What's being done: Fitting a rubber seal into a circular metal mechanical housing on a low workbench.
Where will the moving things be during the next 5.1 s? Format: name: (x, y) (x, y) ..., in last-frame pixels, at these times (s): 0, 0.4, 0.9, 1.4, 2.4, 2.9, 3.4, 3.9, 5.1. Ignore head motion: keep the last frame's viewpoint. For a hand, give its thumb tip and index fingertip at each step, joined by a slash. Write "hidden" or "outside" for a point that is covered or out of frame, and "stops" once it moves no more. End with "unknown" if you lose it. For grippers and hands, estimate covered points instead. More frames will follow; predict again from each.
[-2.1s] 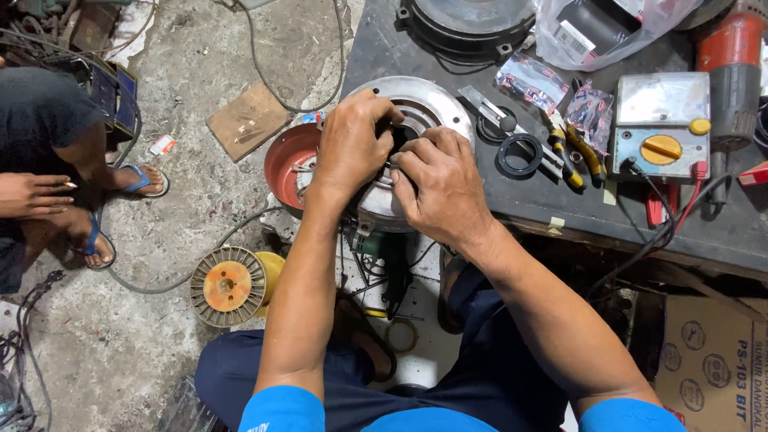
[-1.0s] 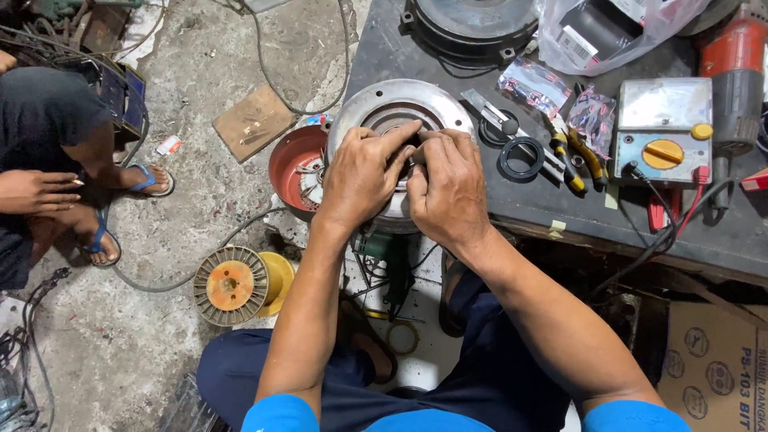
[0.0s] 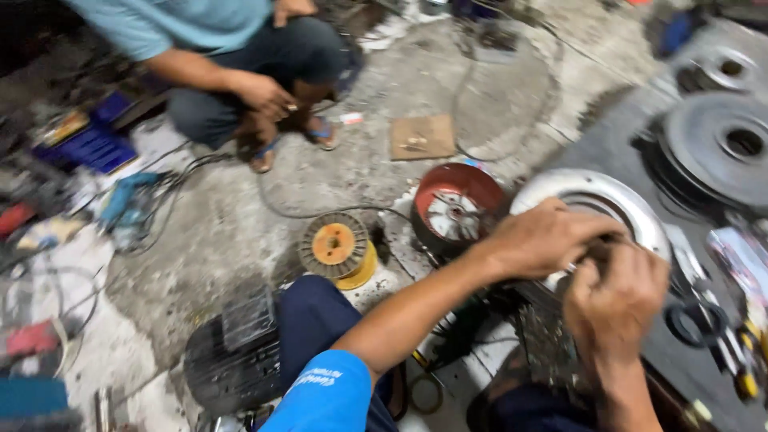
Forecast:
left hand: (592, 253)/(619, 239) (586, 238)/(613, 222) (596, 225)/(636, 200) (607, 211)/(643, 182) (587, 204)/(625, 190) (577, 221)/(598, 181) (591, 206)/(589, 200) (591, 207)/(604, 202) (583, 256)/(611, 229)
right hand: (593, 263)/(600, 250) (584, 254)/(587, 243) (583, 245)/(586, 240) (577, 243)/(577, 245) (577, 240)/(589, 217) (593, 244)/(623, 210) (593, 245)/(626, 209) (598, 252)/(630, 217) (659, 263)/(640, 217)

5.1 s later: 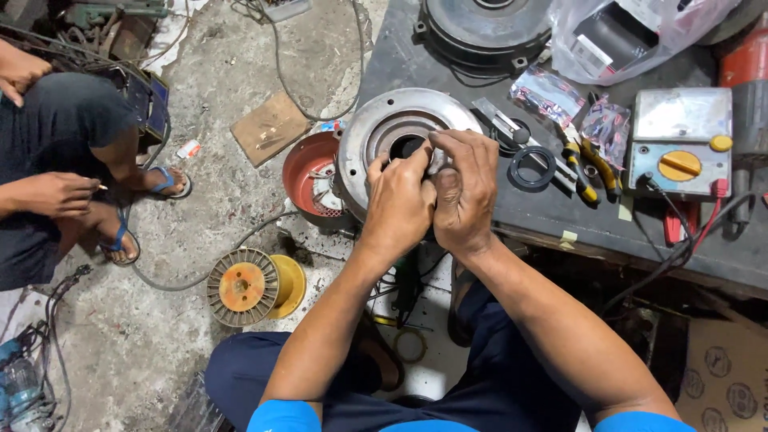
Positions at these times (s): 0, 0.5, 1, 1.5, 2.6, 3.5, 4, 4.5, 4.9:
black rubber seal ring: (533, 168) (533, 168) (533, 168) (533, 168) (529, 168) (468, 154) (456, 157) stops
left hand: (426, 184)/(435, 145) (422, 180)/(423, 134) (425, 184)/(427, 135) (391, 168)/(406, 141) (421, 173)/(419, 139) (419, 175)/(423, 143) (420, 174)/(421, 141) (422, 175)/(427, 144) (423, 175)/(429, 148)
right hand: (447, 172)/(428, 133) (441, 168)/(424, 135) (438, 166)/(424, 141) (444, 166)/(425, 144) (523, 182)/(540, 141) (453, 168)/(469, 107) (443, 171)/(454, 117) stops

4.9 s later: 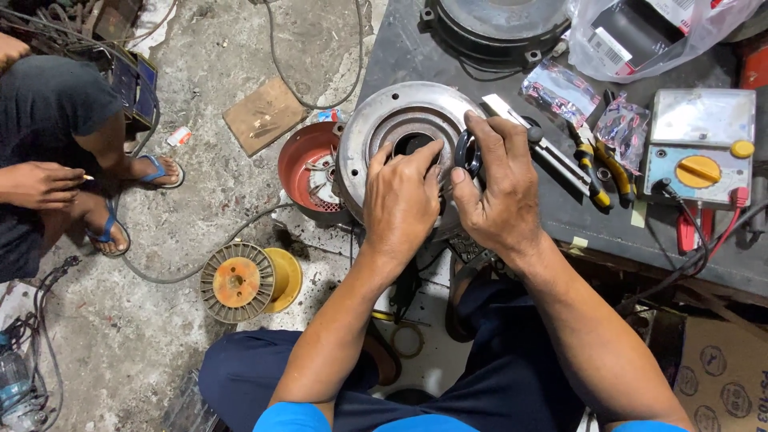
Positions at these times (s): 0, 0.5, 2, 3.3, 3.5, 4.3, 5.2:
black rubber seal ring: (467, 154) (466, 157) (465, 159) (464, 157) (464, 158) (459, 157) (500, 136)
left hand: (430, 171)/(437, 144) (432, 169)/(437, 145) (428, 172)/(431, 134) (422, 139)/(418, 129) (416, 136)/(403, 126) (419, 136)/(423, 102) (420, 163)/(432, 150)
right hand: (454, 168)/(466, 113) (452, 172)/(462, 116) (452, 172)/(459, 117) (454, 174)/(461, 118) (452, 175)/(461, 119) (449, 177)/(458, 120) (489, 146)/(498, 97)

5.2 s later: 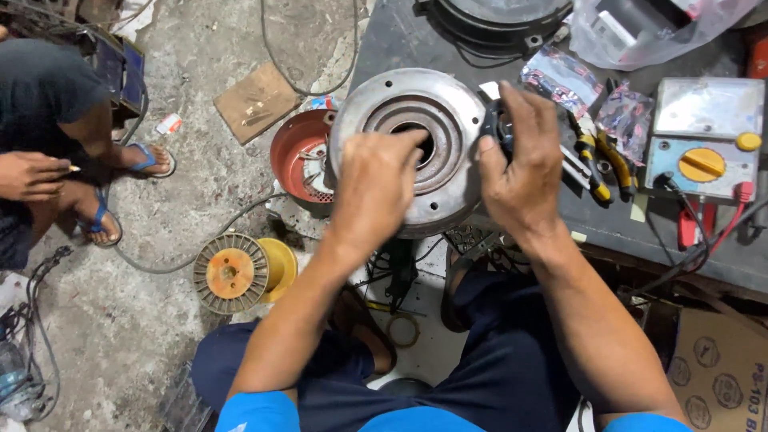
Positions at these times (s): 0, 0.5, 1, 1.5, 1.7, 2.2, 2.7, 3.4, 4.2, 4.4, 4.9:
black rubber seal ring: (499, 127) (538, 132) (507, 137) (527, 135) (504, 135) (448, 136) (407, 152) (407, 142) (410, 156) (408, 153) (397, 151)
left hand: (416, 155)/(429, 140) (416, 170)/(429, 137) (416, 172)/(433, 142) (404, 127)/(395, 118) (398, 102)/(396, 88) (380, 114)/(383, 93) (401, 289)/(396, 278) (428, 419)/(426, 417) (452, 400)/(439, 396) (448, 385)/(433, 382) (359, 305)/(367, 296)
right hand: (488, 137)/(498, 84) (532, 140)/(541, 101) (505, 150)/(511, 107) (499, 138)/(540, 94) (477, 154)/(523, 91) (436, 168)/(467, 94) (391, 178)/(404, 122) (394, 167)/(407, 128) (397, 182)/(403, 161) (392, 179)/(409, 161) (411, 178)/(413, 142)

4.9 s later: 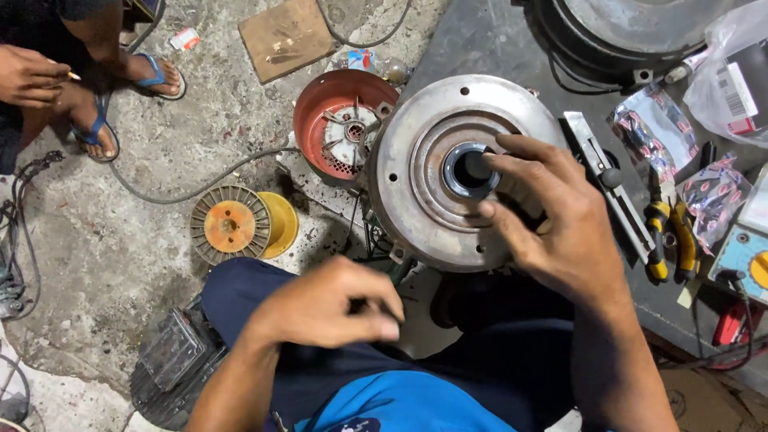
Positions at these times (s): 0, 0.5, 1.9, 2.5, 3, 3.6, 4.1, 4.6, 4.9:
black rubber seal ring: (470, 169) (470, 172) (470, 171) (467, 168) (468, 169) (573, 144) (562, 144) (566, 146) (567, 147)
left hand: (386, 333)/(394, 322) (466, 203)/(461, 178) (455, 169)/(456, 110) (396, 148)/(402, 99) (398, 151)/(410, 108) (472, 207)/(452, 206) (492, 197)/(473, 191) (470, 213)/(462, 209) (474, 171)/(475, 130)
right hand: (481, 208)/(491, 162) (501, 189)/(500, 169) (522, 193)/(498, 154) (462, 191)/(480, 130) (445, 188)/(470, 135) (586, 164)/(587, 105) (575, 166)/(574, 108) (587, 167)/(571, 109) (587, 167)/(572, 110)

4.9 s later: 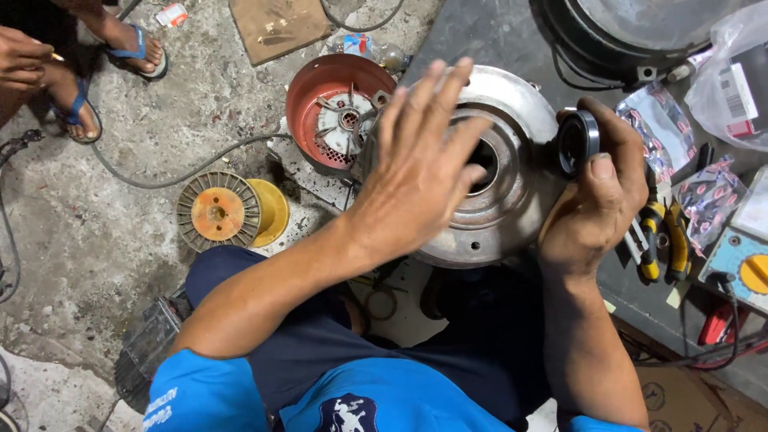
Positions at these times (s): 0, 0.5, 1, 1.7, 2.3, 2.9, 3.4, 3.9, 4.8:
black rubber seal ring: (578, 143) (585, 140) (583, 137) (572, 139) (575, 140) (581, 138) (587, 138) (604, 139) (625, 141)
left hand: (477, 163)/(480, 121) (493, 137)/(477, 111) (488, 205)/(498, 169) (481, 207)/(483, 181) (479, 213)/(498, 172) (502, 144)/(485, 125) (464, 191)/(503, 147) (479, 201)/(504, 155) (497, 209)/(512, 156)
right hand: (599, 165)/(585, 103) (605, 161)/(593, 99) (605, 160)/(593, 103) (589, 157)/(587, 103) (596, 159)/(586, 105) (602, 156)/(594, 100) (620, 155)/(599, 99) (651, 160)/(605, 102) (687, 162)/(635, 99)

